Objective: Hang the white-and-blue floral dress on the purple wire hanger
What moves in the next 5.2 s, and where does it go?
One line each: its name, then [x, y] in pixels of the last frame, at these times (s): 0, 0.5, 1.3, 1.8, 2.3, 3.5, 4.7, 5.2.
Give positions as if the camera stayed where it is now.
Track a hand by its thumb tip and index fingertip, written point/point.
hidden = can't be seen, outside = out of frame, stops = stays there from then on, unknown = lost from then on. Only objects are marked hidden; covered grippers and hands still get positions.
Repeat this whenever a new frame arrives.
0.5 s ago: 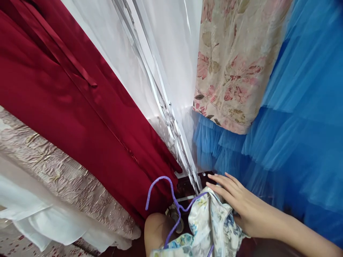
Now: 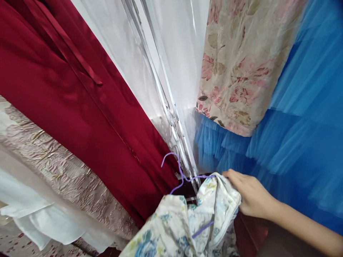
white-and-blue floral dress: [190, 225] [189, 180] [190, 178] [186, 182] [184, 177] [192, 180] [186, 172] [185, 169]
purple wire hanger: [186, 182] [193, 118] [184, 128] [182, 128] [182, 127] stops
right hand: [232, 193]/[222, 180] [234, 143]/[231, 128] [209, 167]/[197, 142] [199, 185]/[203, 193] [192, 185]/[195, 188] [199, 200]/[203, 209] [189, 157]/[191, 163] [190, 144]/[191, 149]

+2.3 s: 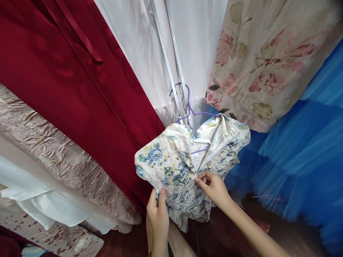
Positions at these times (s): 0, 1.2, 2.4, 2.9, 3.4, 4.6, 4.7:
white-and-blue floral dress: [189, 170] [197, 174] [192, 165] [193, 162] [206, 157] [216, 165] [218, 164]
purple wire hanger: [190, 118] [191, 118] [191, 115] [191, 115] [191, 115] [188, 122] [187, 125]
left hand: [163, 188]/[161, 181] [178, 197]/[169, 192] [203, 201]/[212, 197] [206, 187]/[209, 185] [194, 132]/[194, 134] unknown
right hand: [197, 179]/[199, 181] [204, 195]/[208, 204] [200, 150]/[201, 157] [203, 136]/[202, 141] [198, 139]/[203, 145] [213, 169]/[216, 176] [221, 167]/[223, 173]

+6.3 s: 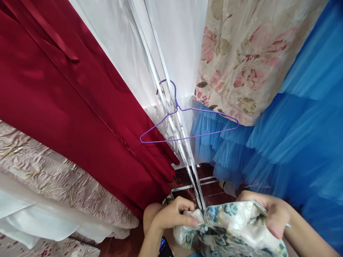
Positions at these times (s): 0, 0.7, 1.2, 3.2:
white-and-blue floral dress: [230, 230] [186, 180] [188, 167] [194, 163]
left hand: [199, 231]/[191, 226] [144, 156]/[142, 156] [160, 136]/[162, 134] [137, 152]/[137, 151]
right hand: [274, 237]/[253, 234] [198, 164]/[194, 135] [200, 159]/[193, 140] [246, 126]/[233, 129]

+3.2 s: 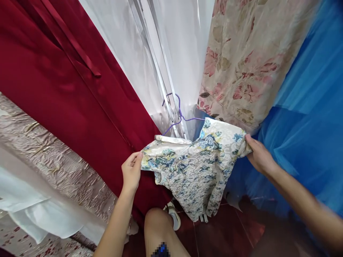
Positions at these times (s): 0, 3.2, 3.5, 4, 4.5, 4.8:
white-and-blue floral dress: [196, 168] [180, 185] [174, 183] [183, 168] stops
purple wire hanger: [182, 124] [172, 129] stops
left hand: [143, 155]/[143, 154] [153, 205]/[172, 188] [172, 205]/[164, 192] [188, 208]/[183, 198] [199, 199]/[204, 196] [206, 195]/[209, 195]
right hand: [245, 134]/[234, 137] [201, 190]/[201, 186] [190, 188]/[195, 201] [196, 203]/[202, 219] [202, 206]/[208, 212] [201, 198]/[202, 204]

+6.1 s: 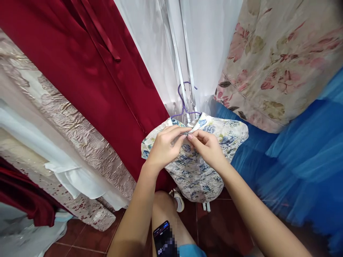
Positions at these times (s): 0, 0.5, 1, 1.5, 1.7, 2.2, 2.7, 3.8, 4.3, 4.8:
white-and-blue floral dress: [196, 158] [193, 159] [191, 159] [206, 155] [214, 163] [220, 207] [213, 180] [203, 165] [201, 163] [200, 149]
purple wire hanger: [185, 114] [185, 114] [185, 114] [183, 121] [184, 120] [184, 120] [184, 120] [177, 118] [181, 118] [183, 115]
left hand: [186, 137]/[195, 132] [187, 132]/[195, 126] [166, 122]/[166, 118] [152, 143]/[147, 146] [169, 151]/[165, 152] [225, 188]/[232, 196] [247, 229]/[262, 220] [179, 166]/[183, 162] [156, 156]/[157, 160] [157, 115]/[157, 108]
right hand: [188, 136]/[190, 143] [190, 134]/[189, 143] [190, 144]/[196, 156] [197, 166]/[206, 178] [210, 168]/[214, 180] [217, 189]/[213, 194] unknown

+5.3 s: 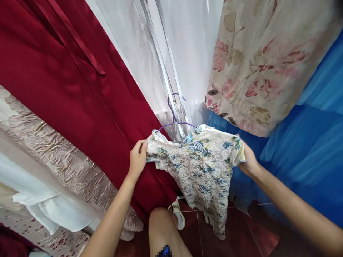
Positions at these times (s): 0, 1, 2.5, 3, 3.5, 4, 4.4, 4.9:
white-and-blue floral dress: [199, 168] [213, 180] hidden hidden [198, 191] [194, 172] [196, 176] [201, 178]
purple wire hanger: [176, 125] [170, 123] hidden hidden [185, 129] [189, 124] stops
left hand: [147, 144]/[150, 143] [167, 150]/[169, 151] unknown
right hand: [231, 135]/[219, 143] [218, 108]/[223, 134] unknown

